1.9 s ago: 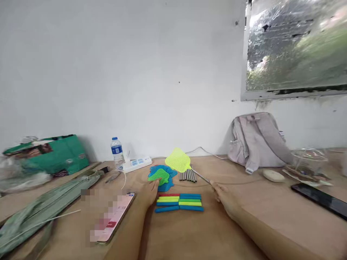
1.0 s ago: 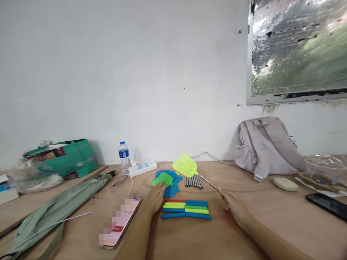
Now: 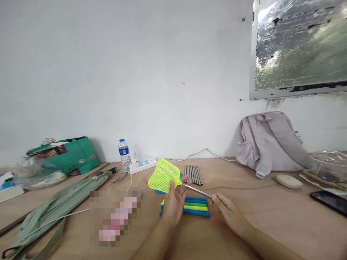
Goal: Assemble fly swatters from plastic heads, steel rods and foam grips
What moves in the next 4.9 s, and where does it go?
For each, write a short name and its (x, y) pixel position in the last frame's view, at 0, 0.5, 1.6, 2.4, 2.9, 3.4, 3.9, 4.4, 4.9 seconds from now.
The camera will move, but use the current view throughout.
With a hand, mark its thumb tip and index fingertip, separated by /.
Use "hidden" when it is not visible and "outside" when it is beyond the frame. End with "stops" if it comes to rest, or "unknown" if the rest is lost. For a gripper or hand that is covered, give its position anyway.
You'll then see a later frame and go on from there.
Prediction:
yellow swatter head on steel rod: (165, 176) (167, 176) (152, 183) (151, 185) (147, 187) (145, 189) (147, 187) (152, 182) (154, 182)
yellow foam grip: (196, 208) (196, 208) (196, 208) (195, 207) (197, 205) (201, 196) (220, 189) (229, 195) (220, 197)
left hand: (173, 179)/(181, 174) (177, 180)/(178, 173) (169, 182)/(172, 181) (169, 184)/(172, 182) (166, 185)/(168, 183) (164, 184)/(167, 183) (166, 184)/(167, 184) (170, 181)/(173, 184) (173, 182)/(176, 184)
right hand: (213, 195)/(213, 206) (213, 196)/(215, 210) (210, 209)/(205, 209) (209, 211)/(206, 211) (209, 203)/(205, 202) (214, 195)/(210, 195) (232, 182)/(227, 184) (220, 191)/(221, 197) (216, 198)/(209, 191)

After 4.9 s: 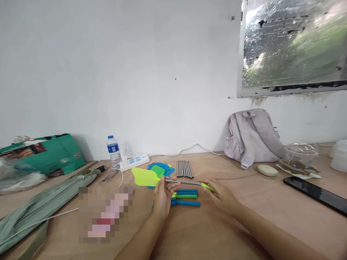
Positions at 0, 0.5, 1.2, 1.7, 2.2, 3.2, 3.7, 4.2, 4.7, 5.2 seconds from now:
yellow swatter head on steel rod: (146, 178) (157, 176) (160, 173) (158, 176) (160, 170) (158, 177) (165, 178) (167, 175) (169, 173) (175, 168)
yellow foam grip: (209, 188) (209, 193) (207, 194) (202, 195) (206, 193) (213, 189) (210, 191) (213, 192) (214, 193) (214, 188)
left hand: (165, 176)/(168, 179) (178, 179)/(181, 179) (181, 179)/(185, 182) (178, 173)/(181, 176) (176, 166)/(177, 181) (167, 168)/(172, 174) (176, 169)/(185, 170) (182, 172)/(192, 174) (186, 172)/(195, 173) (199, 186)/(203, 178)
right hand: (205, 188)/(199, 183) (203, 194)/(196, 189) (200, 194)/(194, 192) (197, 195)/(189, 188) unknown

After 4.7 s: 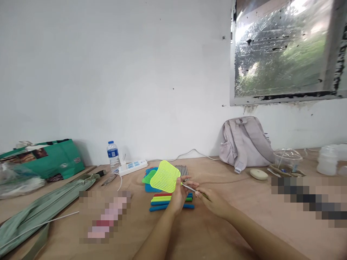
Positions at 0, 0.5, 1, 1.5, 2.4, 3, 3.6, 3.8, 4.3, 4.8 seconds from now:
yellow swatter head on steel rod: (165, 177) (172, 173) (165, 178) (161, 182) (158, 180) (155, 183) (144, 183) (143, 187) (139, 185) (134, 185)
yellow foam grip: (207, 196) (208, 191) (207, 192) hidden hidden hidden hidden (225, 180) (225, 191) (230, 183)
left hand: (181, 176)/(190, 177) (193, 189)/(197, 182) (181, 188)/(186, 185) (182, 187)/(185, 187) (177, 185)/(180, 183) (176, 185)/(179, 186) (165, 184)/(168, 187) (166, 187)/(169, 186) (168, 187)/(168, 190) (160, 184)/(160, 188)
right hand: (197, 192)/(193, 197) (201, 188)/(198, 190) (200, 190)/(197, 190) (201, 189)/(200, 188) (204, 186)/(205, 188) (206, 184)/(205, 184) (210, 182)/(210, 183) (209, 183)/(209, 186) (208, 192)/(210, 196) (213, 183)/(216, 187)

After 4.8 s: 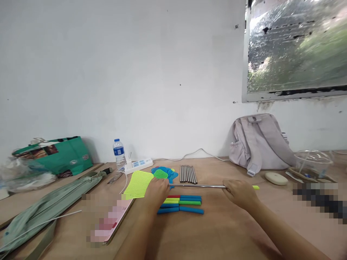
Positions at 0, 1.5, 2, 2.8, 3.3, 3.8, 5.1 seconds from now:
yellow swatter head on steel rod: (139, 185) (169, 188) (170, 191) (171, 194) (173, 194) (151, 181) (124, 184)
yellow foam grip: (244, 187) (289, 213) (317, 243) (307, 231) (301, 224) (259, 190) (236, 190)
left hand: (166, 184)/(167, 188) (168, 189)/(167, 180) (170, 194)/(170, 183) (175, 199)/(176, 186) (176, 198)/(176, 185) (151, 182)/(151, 175) (172, 186)/(173, 190)
right hand: (224, 186)/(227, 191) (211, 197)/(207, 192) (192, 200)/(190, 200) (192, 201)/(187, 198) (193, 200)/(190, 200) (217, 189)/(220, 193) (215, 191)/(216, 195)

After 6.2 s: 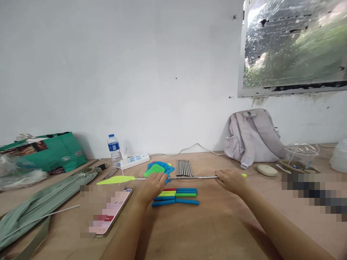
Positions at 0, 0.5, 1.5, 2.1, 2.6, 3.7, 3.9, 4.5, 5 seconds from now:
yellow swatter head on steel rod: (117, 180) (117, 181) (133, 158) (141, 172) (145, 174) (169, 182) (167, 179) (195, 166) (228, 162)
yellow foam grip: (236, 176) (235, 176) (236, 175) (243, 176) (241, 176) (218, 191) (216, 191) (237, 174) (255, 179)
left hand: (164, 179)/(165, 181) (162, 181)/(164, 182) (163, 185)/(165, 174) (132, 170)/(128, 164) (147, 171)/(138, 168) (170, 181)/(159, 179) (169, 178)/(159, 176) (174, 180)/(171, 173) (168, 184)/(173, 182)
right hand: (217, 176)/(219, 179) (217, 179)/(219, 181) (230, 174)/(232, 177) (237, 177)/(240, 181) (232, 178)/(236, 181) (209, 191)/(213, 197) (207, 193)/(211, 199) (233, 176)/(230, 174) (251, 178)/(253, 177)

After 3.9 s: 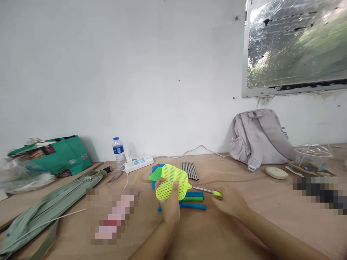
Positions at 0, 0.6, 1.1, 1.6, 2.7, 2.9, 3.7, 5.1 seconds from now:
yellow swatter head on steel rod: (173, 183) (201, 169) (234, 164) stops
yellow foam grip: (224, 195) (246, 177) (264, 182) (270, 188) stops
green swatter head: (156, 173) (156, 173) (156, 173) (156, 173) (156, 173) (159, 180) (159, 179) (170, 179)
steel rod: hidden hidden hidden hidden (196, 171) (196, 171) (203, 170) (196, 176)
left hand: (175, 182)/(165, 180) (180, 184)/(176, 176) (174, 188)/(179, 185) (176, 188)/(179, 189) (152, 187)/(159, 176) (156, 185)/(158, 179) (158, 185)/(151, 177) (169, 182)/(165, 177)
right hand: (215, 197)/(219, 203) (241, 179)/(238, 177) (260, 181)/(261, 180) (208, 192)/(205, 191) (201, 181)/(197, 178) (200, 180)/(199, 179) (215, 176)/(211, 175) (204, 178)/(204, 178)

